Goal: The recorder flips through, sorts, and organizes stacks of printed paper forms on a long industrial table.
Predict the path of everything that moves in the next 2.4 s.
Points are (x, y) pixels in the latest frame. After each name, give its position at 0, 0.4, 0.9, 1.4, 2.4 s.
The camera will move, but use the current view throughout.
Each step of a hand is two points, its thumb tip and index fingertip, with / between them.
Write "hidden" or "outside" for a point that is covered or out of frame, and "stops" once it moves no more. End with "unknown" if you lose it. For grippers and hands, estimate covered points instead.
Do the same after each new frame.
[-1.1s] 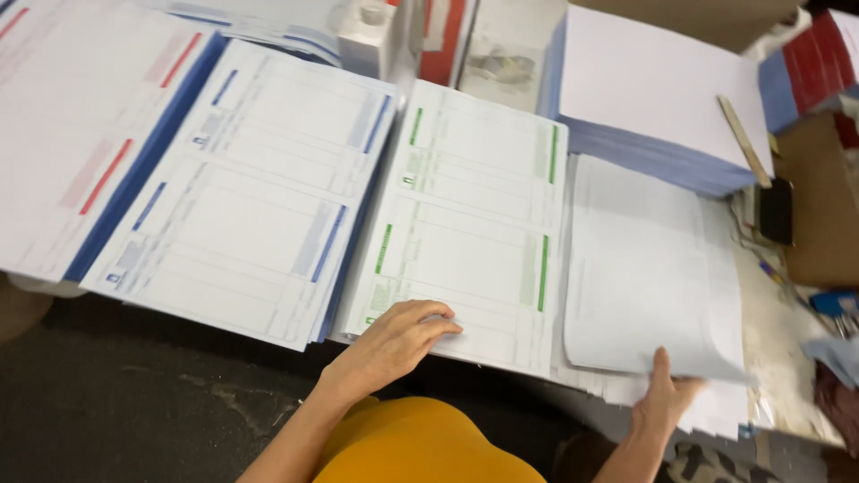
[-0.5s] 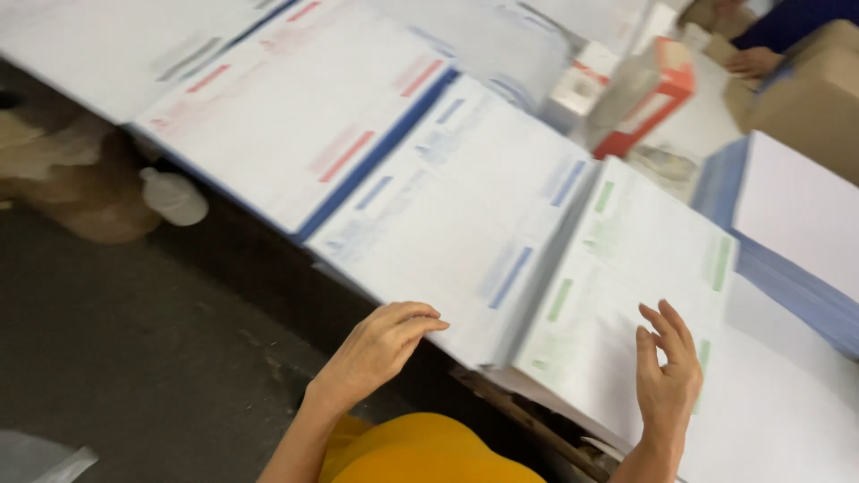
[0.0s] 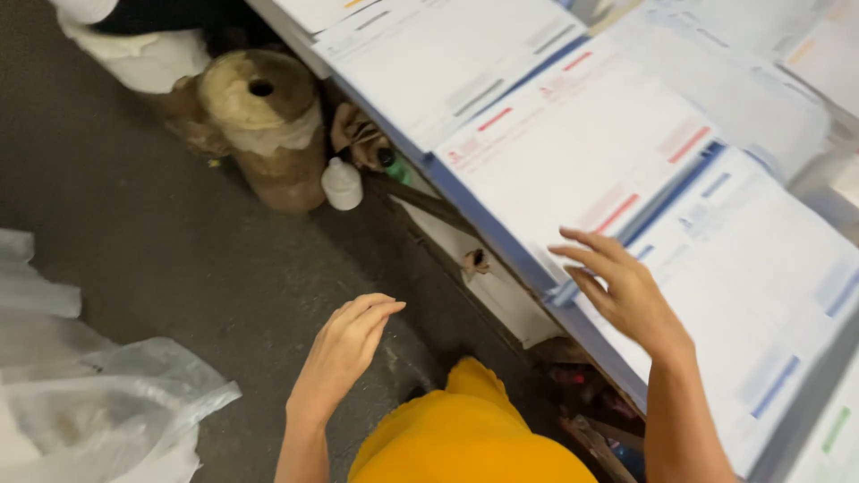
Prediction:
orange-printed form sheet: (326, 11) (326, 11) outside outside (483, 58)
left hand: (386, 322)/(397, 306) (275, 266)/(287, 253) (229, 177)/(243, 170) (224, 77)/(237, 70) (276, 26)/(280, 30)
right hand: (569, 271)/(556, 247) (318, 84)/(320, 58) (297, 49)/(303, 38) (301, 9)/(313, 16) (368, 131)/(393, 111)

